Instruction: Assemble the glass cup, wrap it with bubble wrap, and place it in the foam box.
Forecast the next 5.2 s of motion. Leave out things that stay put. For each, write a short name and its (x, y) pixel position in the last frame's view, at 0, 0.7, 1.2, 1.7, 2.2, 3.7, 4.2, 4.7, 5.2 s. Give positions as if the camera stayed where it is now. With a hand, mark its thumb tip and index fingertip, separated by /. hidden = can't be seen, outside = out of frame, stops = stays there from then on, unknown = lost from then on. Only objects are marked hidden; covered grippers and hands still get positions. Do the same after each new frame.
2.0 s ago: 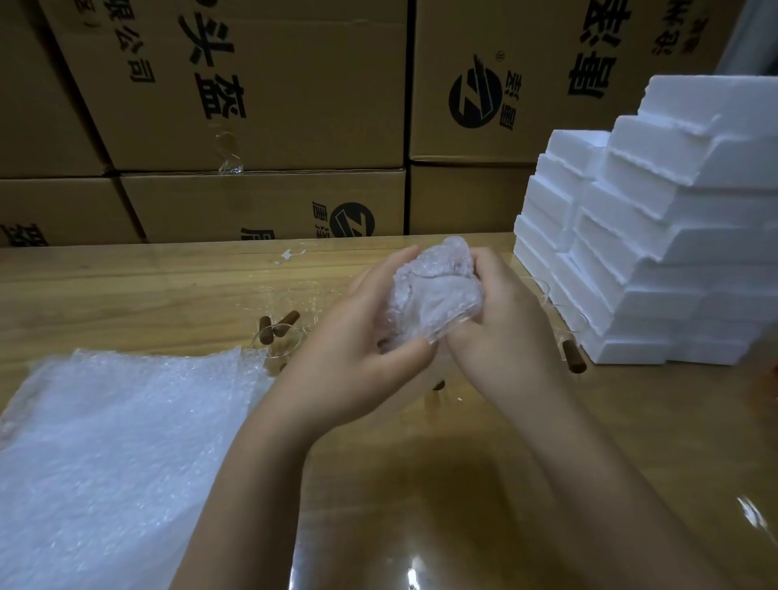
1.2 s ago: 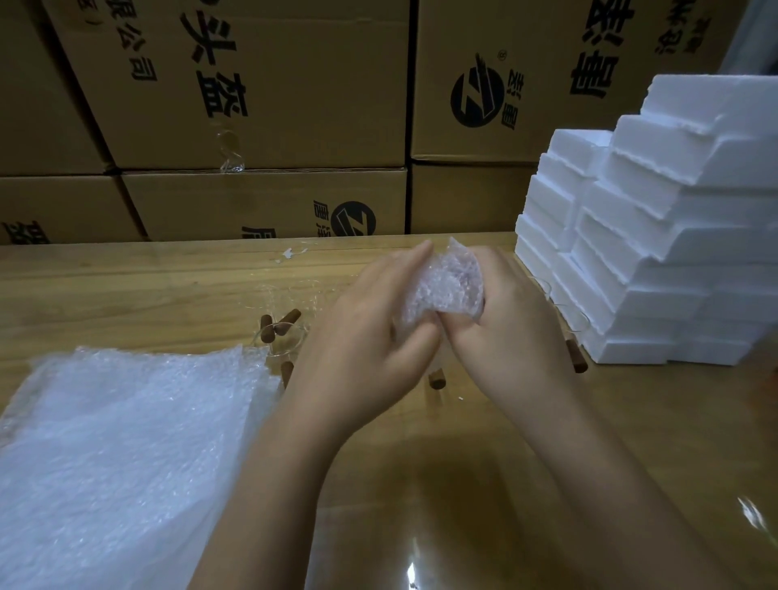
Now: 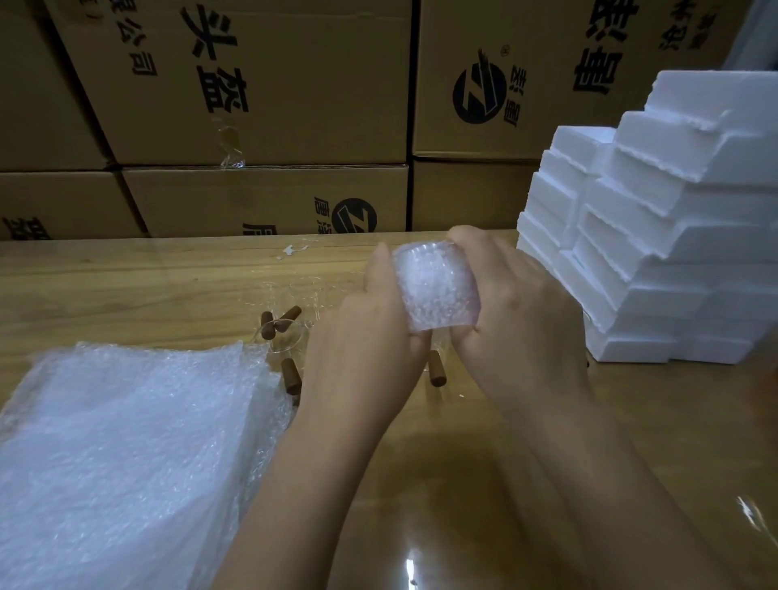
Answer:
bubble-wrapped glass cup: (434, 290) (429, 283) (430, 290) (433, 284) (440, 286) (420, 311) (415, 312) (424, 336) (421, 354)
left hand: (411, 303)/(397, 237) (390, 305)/(392, 306) (395, 306)/(380, 222) (381, 305)/(388, 289) (431, 297)/(434, 249) (473, 349)/(435, 249) (474, 333)/(445, 271) (475, 347)/(450, 297) (434, 323)/(414, 325)
right hand: (447, 308)/(449, 245) (410, 303)/(433, 231) (426, 313)/(433, 253) (438, 302)/(458, 271) (453, 295)/(470, 283) (444, 280)/(410, 291) (447, 293)/(392, 335) (405, 364)/(396, 389) (447, 324)/(420, 341)

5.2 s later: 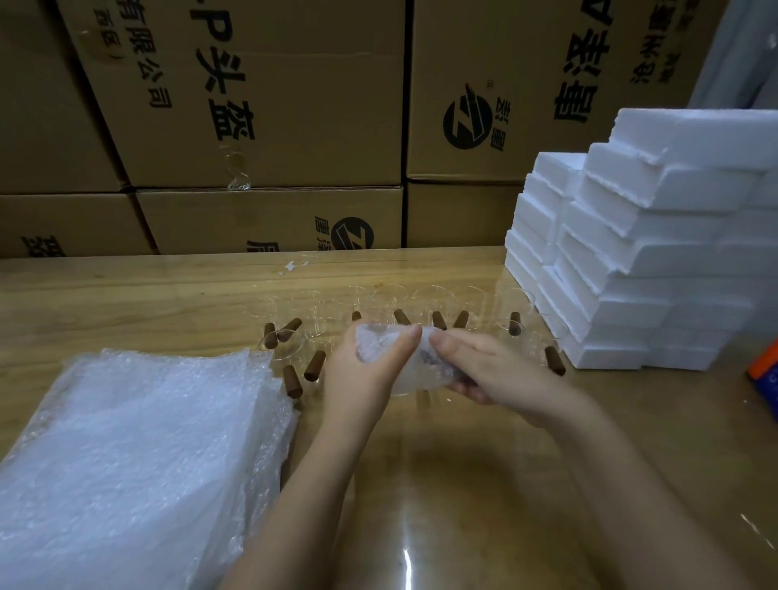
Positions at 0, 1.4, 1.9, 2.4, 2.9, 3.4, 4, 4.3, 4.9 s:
bubble-wrapped glass cup: (407, 358) (355, 351) (365, 383) (406, 430) (411, 454) (400, 464) (397, 469) (398, 467) (398, 457)
white foam box tray: (690, 135) (621, 76) (434, 486) (442, 514) (440, 499) (439, 498) (437, 498) (437, 497) (434, 480)
left hand: (417, 330)/(402, 333) (355, 349)/(341, 315) (371, 389)/(338, 335) (442, 456)/(405, 379) (412, 515)/(352, 404) (409, 516)/(357, 408) (415, 533)/(358, 410) (415, 530)/(358, 409) (407, 525)/(359, 408)
right hand: (429, 331)/(407, 347) (646, 130)/(688, 96) (497, 536)/(497, 511) (433, 430)/(419, 436) (441, 433)/(458, 453) (427, 449)/(439, 463) (390, 490)/(384, 416) (393, 489)/(385, 418) (645, 218)/(680, 134)

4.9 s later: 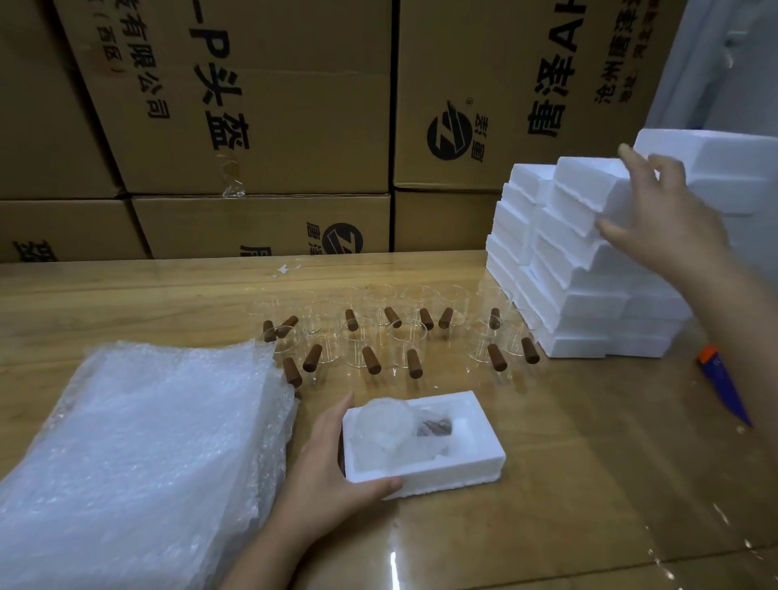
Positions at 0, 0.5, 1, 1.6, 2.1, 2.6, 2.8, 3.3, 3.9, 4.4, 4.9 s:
white foam box tray: (424, 448) (424, 445) (423, 473) (423, 473) (423, 473) (423, 473) (423, 473) (423, 473) (424, 478) (427, 476) (427, 457)
white foam box lid: (611, 185) (609, 137) (420, 395) (421, 421) (419, 410) (421, 412) (425, 415) (423, 419) (424, 424) (425, 423) (427, 407)
left hand: (402, 488)/(357, 390) (399, 483)/(358, 392) (317, 405)/(333, 395) (338, 421)/(342, 394) (338, 401)/(339, 387) (347, 396)/(341, 366) (347, 395)/(351, 370) (347, 404)/(348, 379) (349, 402)/(351, 380) (357, 394)/(357, 430) (376, 395)/(350, 374)
right hand: (601, 221)/(626, 151) (620, 182)/(647, 115) (485, 369)/(468, 388) (476, 386)/(464, 392) (473, 370)/(463, 373) (472, 373)/(464, 375) (474, 374)/(462, 379) (472, 376)/(462, 383) (475, 378)/(464, 377) (474, 378)/(467, 381) (487, 374)/(475, 364)

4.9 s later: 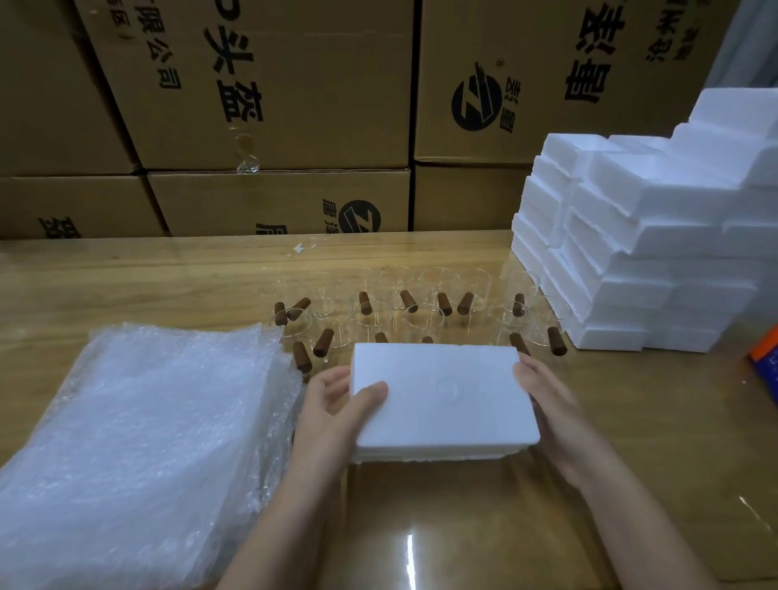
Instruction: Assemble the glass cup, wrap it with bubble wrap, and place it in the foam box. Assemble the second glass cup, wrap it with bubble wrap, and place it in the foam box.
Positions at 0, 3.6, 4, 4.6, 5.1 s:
white foam box tray: (440, 453) (355, 249) stops
white foam box lid: (442, 397) (354, 222) stops

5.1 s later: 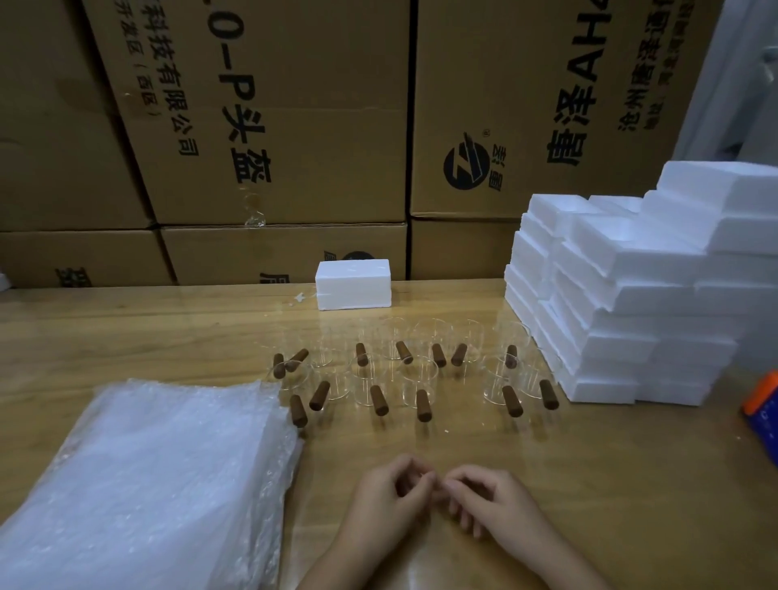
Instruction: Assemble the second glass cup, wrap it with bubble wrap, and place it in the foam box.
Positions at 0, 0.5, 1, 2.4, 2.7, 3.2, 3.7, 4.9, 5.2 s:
glass cup with wooden handle: (421, 381) (421, 381) (421, 381) (415, 409) (405, 411) (394, 412) (401, 406) (391, 410) (386, 410)
left hand: (433, 478)/(434, 484) (399, 453)/(399, 463) (398, 458)/(399, 467) (405, 418)/(403, 406) (396, 419)/(401, 418) (391, 420)/(388, 394) (394, 423)/(390, 391) (362, 405)/(381, 397) (362, 404)/(380, 394)
right hand: (445, 484)/(436, 496) (478, 433)/(463, 440) (512, 278)/(500, 279) (454, 405)/(439, 405) (435, 404)/(433, 406) (431, 400)/(419, 432) (434, 402)/(420, 443) (420, 409)/(412, 385) (399, 430)/(392, 393)

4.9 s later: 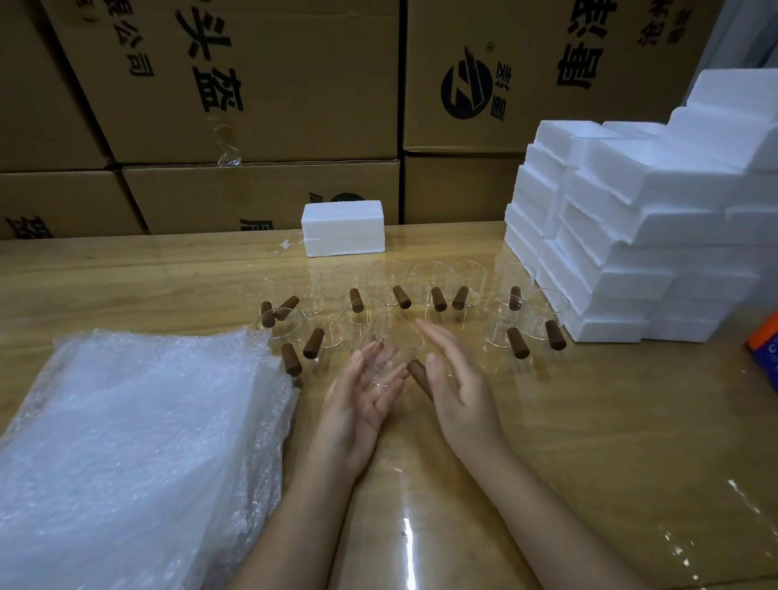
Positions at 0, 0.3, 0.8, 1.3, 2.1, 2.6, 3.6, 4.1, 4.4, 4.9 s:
glass cup with wooden handle: (391, 355) (386, 356) (403, 366) (377, 351) (400, 360) (385, 358) (442, 345) (411, 358) (405, 370) (433, 362)
left hand: (361, 351)/(380, 342) (361, 349)/(379, 340) (392, 362)/(404, 346) (349, 351)/(370, 340) (391, 362)/(400, 345) (375, 352)/(376, 339) (444, 380)/(417, 332) (410, 370)/(392, 325) (400, 370)/(382, 322) (427, 376)/(416, 326)
right hand: (425, 352)/(415, 328) (404, 375)/(394, 337) (411, 353)/(406, 310) (408, 367)/(408, 324) (422, 355)/(415, 313) (405, 370)/(402, 326) (460, 331)/(456, 314) (421, 354)/(422, 321) (410, 360)/(411, 336) (448, 344)/(425, 354)

